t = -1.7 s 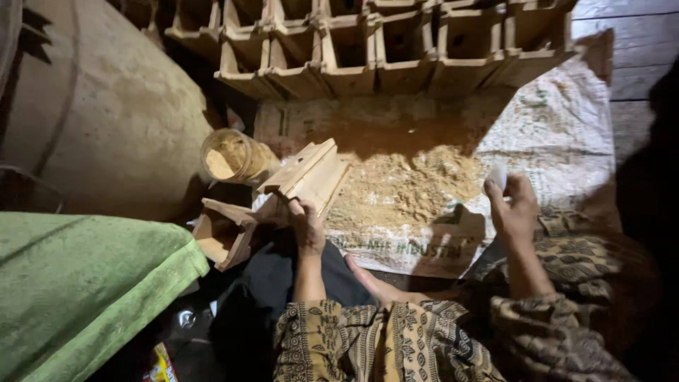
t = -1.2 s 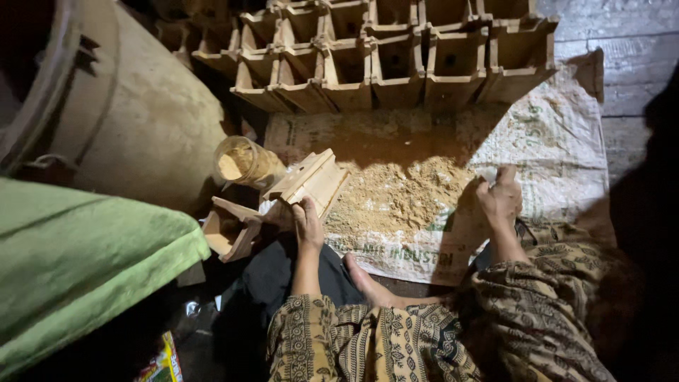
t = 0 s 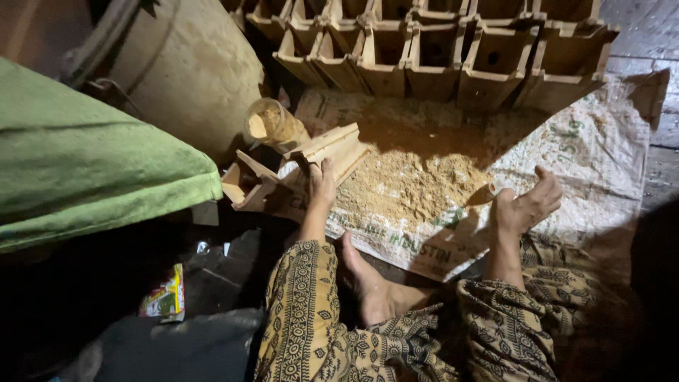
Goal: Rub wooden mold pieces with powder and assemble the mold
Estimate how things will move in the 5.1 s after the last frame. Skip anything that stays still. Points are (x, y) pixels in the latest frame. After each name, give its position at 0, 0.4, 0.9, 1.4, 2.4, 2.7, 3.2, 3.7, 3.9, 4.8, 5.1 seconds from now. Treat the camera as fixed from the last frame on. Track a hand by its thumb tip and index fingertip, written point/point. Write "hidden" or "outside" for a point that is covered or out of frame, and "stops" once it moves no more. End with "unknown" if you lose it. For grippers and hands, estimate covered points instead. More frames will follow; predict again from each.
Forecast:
tapered wooden mold box: (325, 157) (325, 155) (341, 160) (367, 152) (387, 165) (350, 142) (372, 160) (381, 168) (384, 169) (386, 162) (377, 165)
left hand: (325, 159)/(321, 164) (323, 156)/(314, 159) (330, 153)/(329, 171) (361, 183)/(352, 187) (364, 173)/(368, 184) (338, 165)/(338, 165) (350, 176)/(353, 180) (354, 181)/(359, 181) (357, 180)/(362, 180) (362, 163)/(369, 159) (352, 171)/(358, 167)
right hand: (511, 193)/(536, 172) (511, 188)/(523, 165) (446, 171)/(440, 163) (449, 168)/(446, 162) (433, 160)/(426, 148) (431, 182)/(440, 154) (434, 182)/(437, 178) (425, 167)/(424, 163) (422, 174)/(427, 161) (426, 166)/(431, 158) (447, 162)/(448, 157)

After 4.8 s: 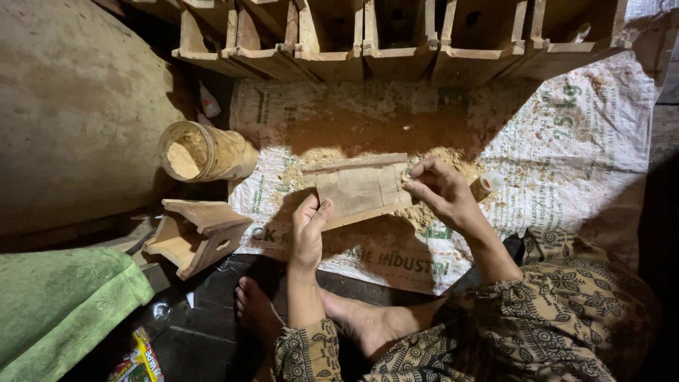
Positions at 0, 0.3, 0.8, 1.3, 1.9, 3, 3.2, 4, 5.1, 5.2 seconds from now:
tapered wooden mold box: (359, 190) (347, 187) (341, 185) (360, 192) (362, 192) (357, 187) (357, 186) (357, 178) stops
left hand: (329, 199)/(337, 188) (318, 203)/(323, 192) (345, 216)/(322, 192) (360, 229)/(342, 194) (365, 228)/(347, 195) (367, 222)/(345, 195) (367, 223)/(345, 196) (363, 217)/(339, 188) stops
right hand: (409, 189)/(412, 176) (429, 169)/(429, 161) (455, 162)/(449, 168) (404, 207)/(408, 196) (406, 198)/(414, 186) (451, 164)/(448, 148) (455, 169)/(456, 172) (374, 212)/(378, 187) (442, 166)/(448, 168) (444, 163)/(450, 163)

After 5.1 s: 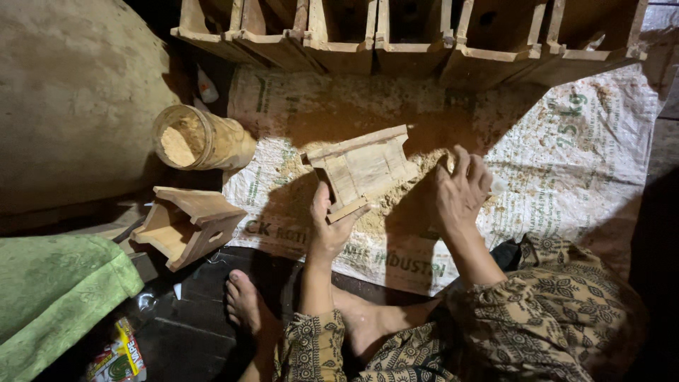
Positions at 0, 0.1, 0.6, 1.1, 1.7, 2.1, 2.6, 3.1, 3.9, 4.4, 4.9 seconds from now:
tapered wooden mold box: (361, 171) (361, 171) (368, 169) (359, 167) (377, 169) (383, 169) (385, 170) (362, 169) (364, 180) (371, 184) (371, 184)
left hand: (371, 210)/(340, 179) (370, 212)/(342, 183) (385, 205)/(353, 178) (368, 207)/(338, 176) (376, 209)/(341, 189) (386, 216)/(356, 187) (387, 212)/(376, 188) (371, 205)/(339, 186) (364, 215)/(345, 195) (356, 224)/(343, 201) (358, 223)/(345, 198)
right hand: (445, 167)/(451, 169) (447, 163)/(453, 164) (387, 187)/(383, 188) (445, 163)/(442, 159) (389, 188)/(397, 193) (384, 210)/(392, 190) (367, 224)/(366, 198) (431, 170)/(429, 167) (418, 189)/(421, 188) (413, 202)/(422, 183) (427, 186)/(428, 176)

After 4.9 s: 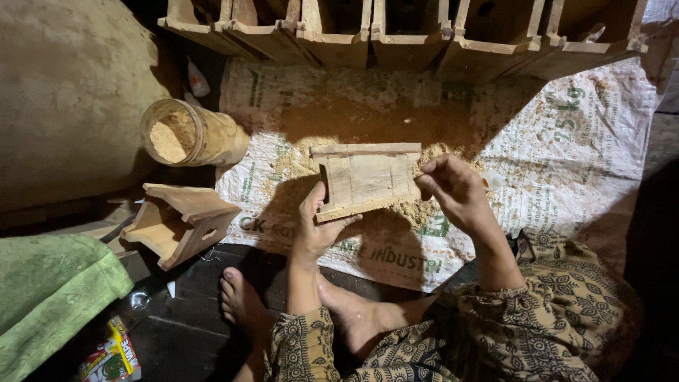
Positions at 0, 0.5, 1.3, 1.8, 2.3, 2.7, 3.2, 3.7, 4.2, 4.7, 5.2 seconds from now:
tapered wooden mold box: (367, 180) (369, 182) (362, 170) (374, 174) (376, 171) (357, 172) (356, 171) (347, 169) (355, 175) (368, 181) (371, 182)
left hand: (354, 220)/(340, 195) (353, 218)/(338, 196) (354, 215)/(319, 188) (373, 206)/(355, 176) (362, 209)/(355, 184) (348, 215)/(330, 199) (350, 211)/(332, 192) (348, 210)/(328, 192) (351, 213)/(332, 193) stops
right hand: (423, 182)/(425, 172) (409, 196)/(423, 170) (369, 217)/(371, 183) (360, 238)/(353, 210) (359, 240)/(352, 212) (380, 219)/(382, 202) (371, 225)/(368, 196) (434, 164)/(427, 166) (423, 181)/(431, 178) (407, 204)/(416, 187) (408, 202)/(420, 182)

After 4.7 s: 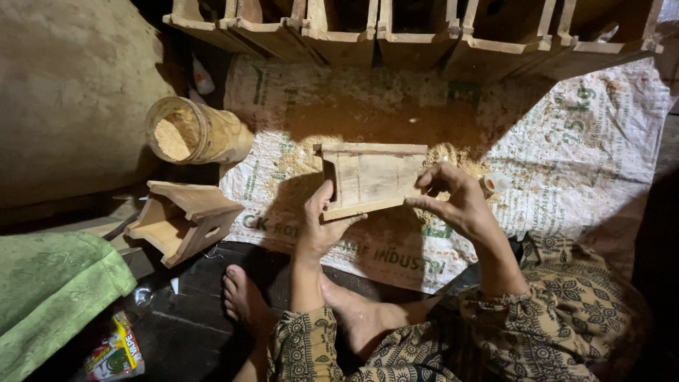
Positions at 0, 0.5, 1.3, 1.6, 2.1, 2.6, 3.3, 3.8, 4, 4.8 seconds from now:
left hand: (356, 215)/(339, 194) (354, 214)/(337, 192) (349, 213)/(334, 188) (347, 214)/(332, 188) (348, 217)/(320, 189) (351, 217)/(330, 189) (355, 216)/(344, 195) (369, 217)/(357, 194) (364, 216)/(354, 192) unknown
right hand: (410, 203)/(420, 186) (412, 201)/(424, 181) (436, 169)/(436, 162) (452, 186)/(451, 185) (409, 196)/(413, 194) (410, 202)/(421, 175) (408, 196)/(415, 175) (417, 203)/(422, 175) (411, 201)/(415, 175) (417, 208)/(417, 176)

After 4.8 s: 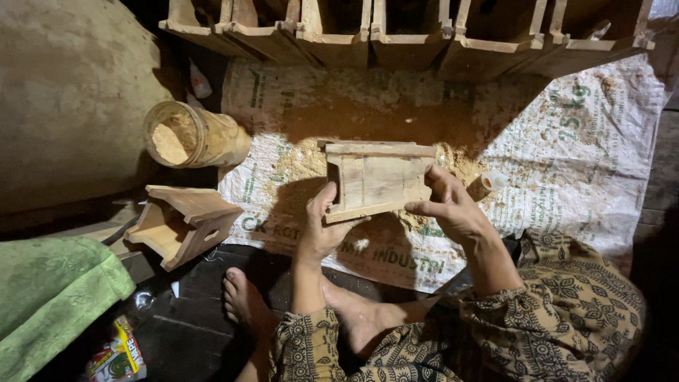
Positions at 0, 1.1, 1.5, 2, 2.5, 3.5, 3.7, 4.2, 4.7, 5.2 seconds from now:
tapered wooden mold box: hidden hidden hidden hidden hidden hidden (358, 166) (364, 163) (367, 161) (374, 159)
small white glue bottle: (492, 181) (492, 181) (492, 181) (492, 181) (492, 181) (492, 181) (492, 181) (501, 172) (403, 200) (390, 213)
right hand: (415, 208)/(414, 176) (417, 188)/(411, 174) (418, 183)/(412, 173) (438, 183)/(432, 183) (426, 186)/(427, 183) (445, 175)/(445, 162) (552, 181)/(550, 161) (487, 172)/(493, 162) (400, 206)/(404, 188) (403, 215)/(398, 207)

